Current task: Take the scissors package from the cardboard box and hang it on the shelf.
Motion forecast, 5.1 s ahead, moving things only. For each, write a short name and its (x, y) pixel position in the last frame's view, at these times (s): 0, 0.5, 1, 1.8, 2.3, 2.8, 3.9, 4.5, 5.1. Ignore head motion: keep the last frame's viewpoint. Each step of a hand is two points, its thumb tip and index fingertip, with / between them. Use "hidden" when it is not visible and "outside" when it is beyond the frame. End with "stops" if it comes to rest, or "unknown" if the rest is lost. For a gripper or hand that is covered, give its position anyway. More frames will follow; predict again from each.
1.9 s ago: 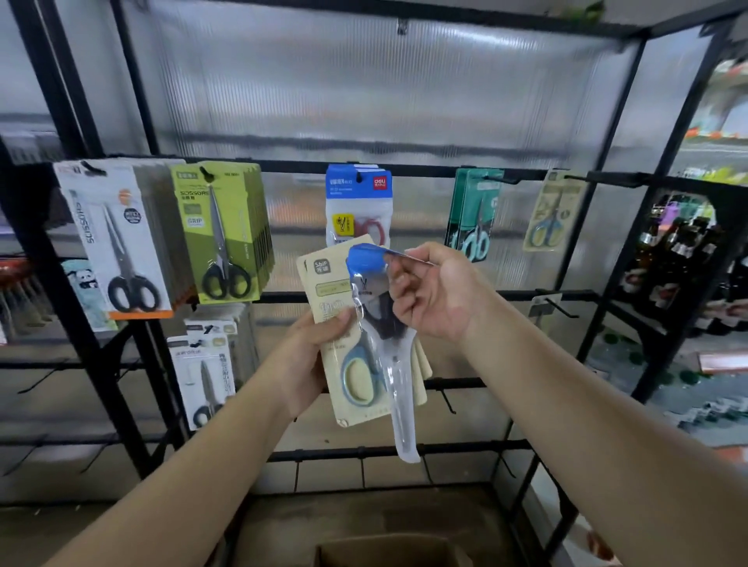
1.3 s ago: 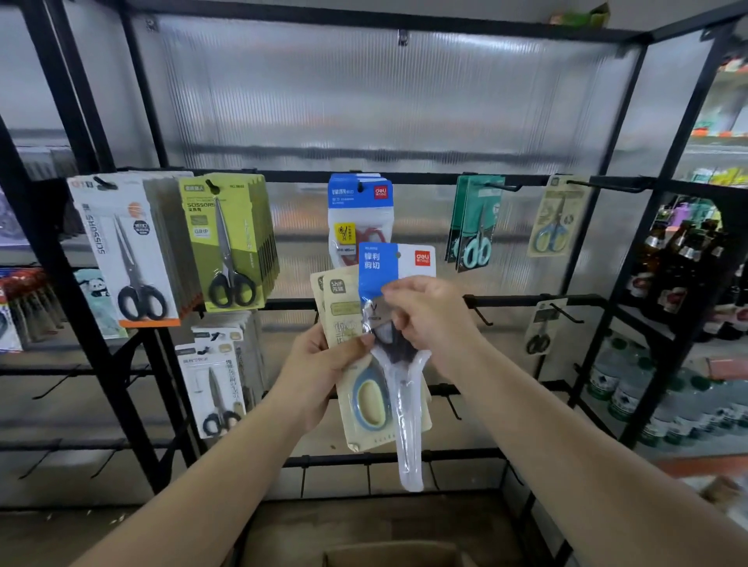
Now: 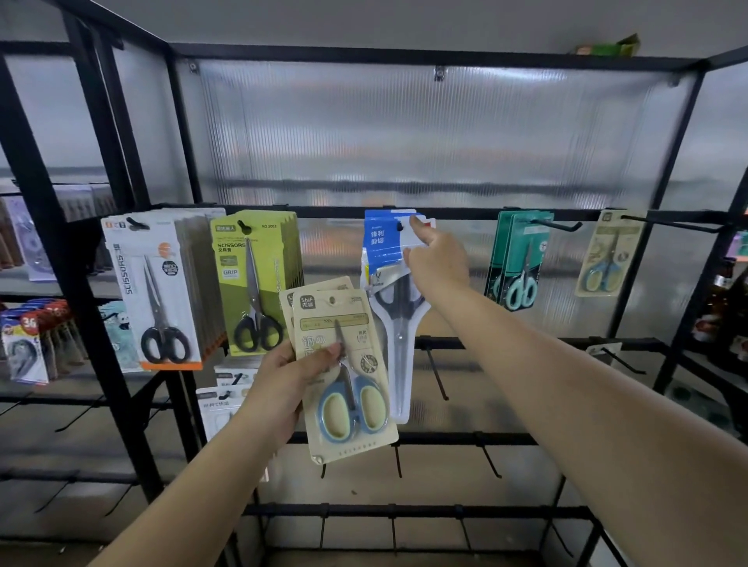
blue and white contoured scissors package: (399, 298) (394, 289) stops
beige card of blue-handled scissors: (344, 374) (338, 373) (333, 354) (351, 415) (438, 516) (525, 548) (590, 440) (671, 390) (740, 281)
beige card of blue-handled scissors: (289, 321) (283, 322) (277, 308) (295, 383) (339, 512) (376, 506) (413, 391) (579, 370) (702, 319)
left hand: (338, 350)/(341, 330) (331, 349)/(335, 331) (327, 334)/(331, 315) (328, 384)/(336, 365) (330, 515)/(337, 494) (361, 497)/(367, 481) (394, 387)/(401, 372) (546, 363)/(546, 351) (649, 314)/(658, 298)
right hand: (416, 247)/(416, 209) (404, 246)/(402, 211) (399, 258)/(405, 224) (370, 387)/(369, 382) (451, 491)/(446, 487) (543, 521)/(542, 521) (615, 424)/(616, 420) (698, 375)/(698, 375) outside

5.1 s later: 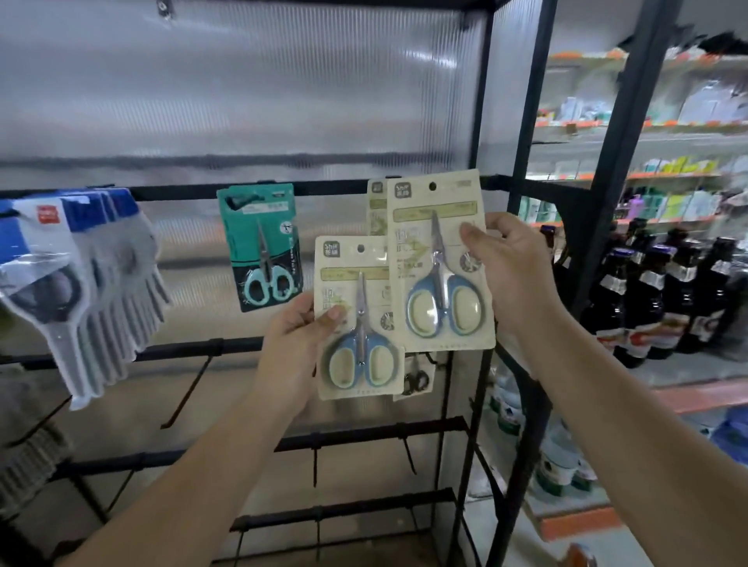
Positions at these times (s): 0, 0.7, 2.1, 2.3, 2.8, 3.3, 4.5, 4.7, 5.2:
beige card of blue-handled scissors: (441, 262) (413, 246) hidden hidden hidden hidden hidden hidden hidden
beige card of blue-handled scissors: (360, 318) (320, 307) (420, 266) (405, 246) (390, 237) (359, 249) hidden hidden hidden
left hand: (343, 310)/(352, 289) (300, 300)/(307, 284) (354, 320)/(359, 302) (353, 289)/(360, 267) (308, 321)/(312, 301) (183, 447)/(193, 437) outside outside outside
right hand: (460, 222)/(454, 219) (432, 222)/(434, 173) (443, 230)/(450, 201) (422, 230)/(425, 188) (393, 267)/(396, 232) (249, 407)/(267, 350) outside outside outside

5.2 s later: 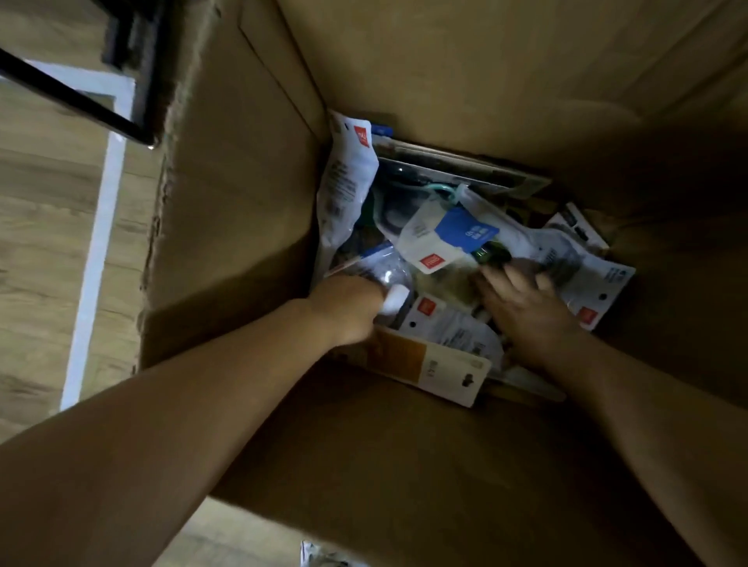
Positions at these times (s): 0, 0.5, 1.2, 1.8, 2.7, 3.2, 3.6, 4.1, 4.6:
white card of black-handled scissors: hidden hidden (656, 448) (657, 522) hidden hidden hidden hidden hidden
white scissors card with orange back label: (397, 357) (401, 408) hidden hidden hidden hidden hidden hidden hidden
blue and white contoured scissors package: (456, 336) (461, 378) (548, 438) (501, 287) hidden hidden hidden hidden hidden
blue-topped scissors package with yellow sticker: (374, 271) (380, 295) (188, 414) outside hidden hidden hidden hidden hidden
white contoured scissors package with barcode: (555, 260) (666, 338) hidden hidden hidden hidden hidden hidden hidden
left hand: (384, 330)/(379, 307) (383, 372)/(397, 366) (229, 455)/(244, 389) (90, 254)/(168, 198) unknown
right hand: (490, 351)/(469, 266) (527, 400)/(527, 383) (626, 385)/(628, 346) (613, 221)/(566, 241) unknown

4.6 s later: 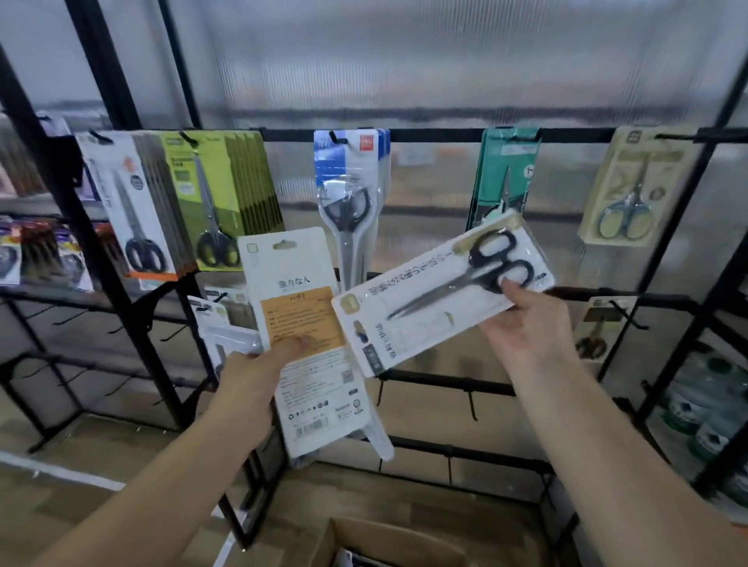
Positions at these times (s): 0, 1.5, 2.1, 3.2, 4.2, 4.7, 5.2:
white card of black-handled scissors: (444, 292) (162, 354) (134, 338) hidden (34, 288) stops
white scissors card with orange back label: (306, 339) (89, 347) (94, 347) (94, 347) (196, 357) (161, 313) (182, 304)
blue and white contoured scissors package: (376, 433) (82, 419) (77, 414) (52, 319) (92, 365) (86, 373) (77, 359)
blue-topped scissors package with yellow sticker: (240, 339) (44, 337) (57, 334) (25, 338) (57, 380) (62, 408) (69, 403)
left hand: (311, 341)/(305, 335) (91, 343)/(98, 336) (94, 345)/(103, 338) (54, 335)/(82, 338) (83, 340)/(94, 343) (78, 361)/(117, 345) (69, 359)/(96, 336)
right hand: (489, 282)/(495, 256) (226, 406)/(226, 393) (192, 388)/(204, 361) (118, 340)/(117, 333) (193, 286)/(173, 275) unknown

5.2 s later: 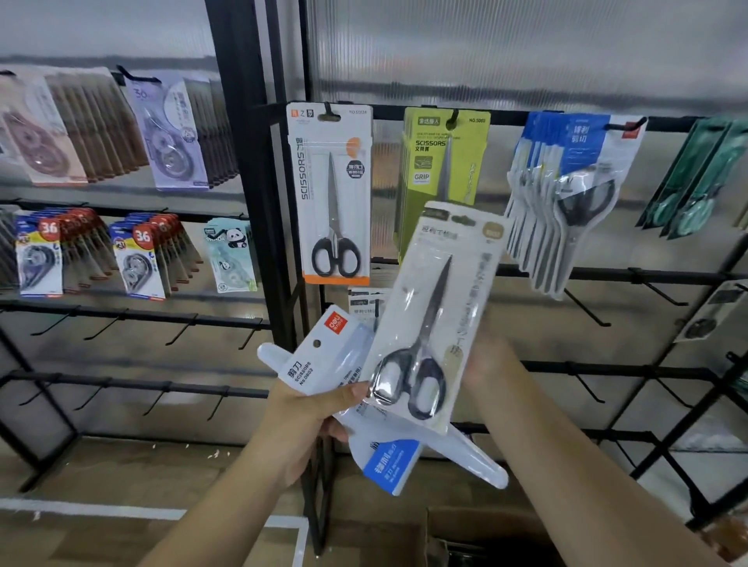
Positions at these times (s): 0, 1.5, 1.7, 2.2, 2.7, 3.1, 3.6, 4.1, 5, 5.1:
white scissors card with orange back label: (432, 313) (387, 381) (386, 382) (388, 382) (387, 381) (388, 358) (373, 340) (387, 315) stops
blue and white contoured scissors package: (356, 392) (314, 405) (313, 399) (315, 394) (313, 399) (304, 397) (304, 390) (360, 354) (397, 336) (408, 333)
blue-topped scissors package with yellow sticker: (376, 447) (305, 451) (307, 447) (310, 443) (307, 449) (297, 443) (298, 438) (330, 402) (368, 415) (379, 410)
left hand: (363, 393)/(353, 360) (303, 407)/(296, 393) (304, 402)/(298, 389) (307, 395)/(299, 384) (305, 402)/(297, 388) (296, 397)/(288, 383) (295, 388)/(286, 375) (310, 345)/(325, 366) (362, 325)/(381, 314) (367, 324)/(382, 313)
right hand: (469, 286)/(430, 293) (393, 373)/(391, 366) (391, 364)/(387, 366) (393, 350)/(389, 355) (391, 351)/(390, 359) (398, 327)/(401, 343) (376, 339)/(382, 354) (374, 366)/(375, 362) (400, 380)/(394, 330) (410, 380)/(413, 327)

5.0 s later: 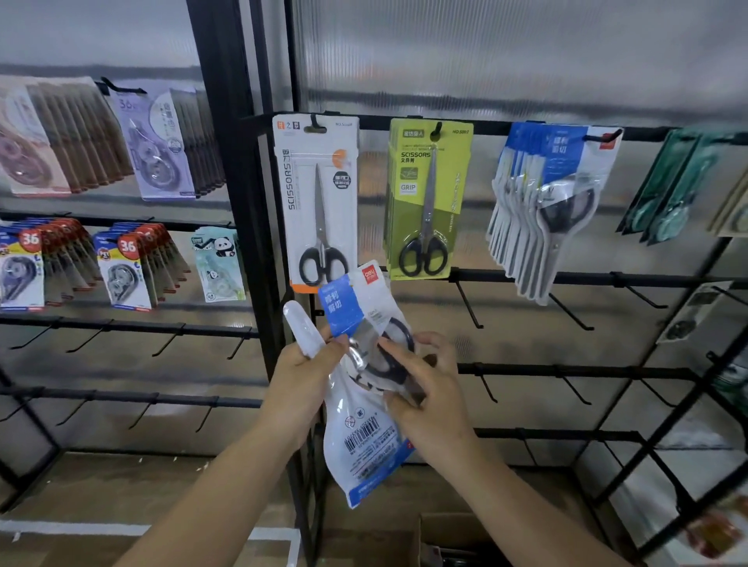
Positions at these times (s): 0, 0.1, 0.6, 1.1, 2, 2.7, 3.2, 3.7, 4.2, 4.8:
blue and white contoured scissors package: (380, 348) (391, 346) (515, 336) (658, 191) (672, 171) (672, 171) (672, 171) hidden hidden hidden
blue-topped scissors package with yellow sticker: (354, 427) (364, 422) (455, 407) (494, 361) (494, 310) (501, 276) (564, 232) (588, 226) (579, 214) (569, 213)
left hand: (348, 337)/(365, 326) (352, 335)/(367, 324) (458, 317)/(477, 317) (500, 260)/(509, 269) (473, 230)/(491, 238) (432, 243)/(452, 257) (511, 252)/(475, 274) (517, 261)/(528, 261) (524, 270)/(514, 269) (495, 361)/(489, 361)
right hand: (386, 391)/(378, 341) (396, 391)/(398, 338) (504, 292)/(498, 296) (623, 146)/(626, 156) (590, 218)/(601, 208) (561, 259)/(566, 245) (681, 192)/(599, 187) (654, 140)/(637, 164) (621, 130)/(616, 161) (551, 333)/(548, 322)

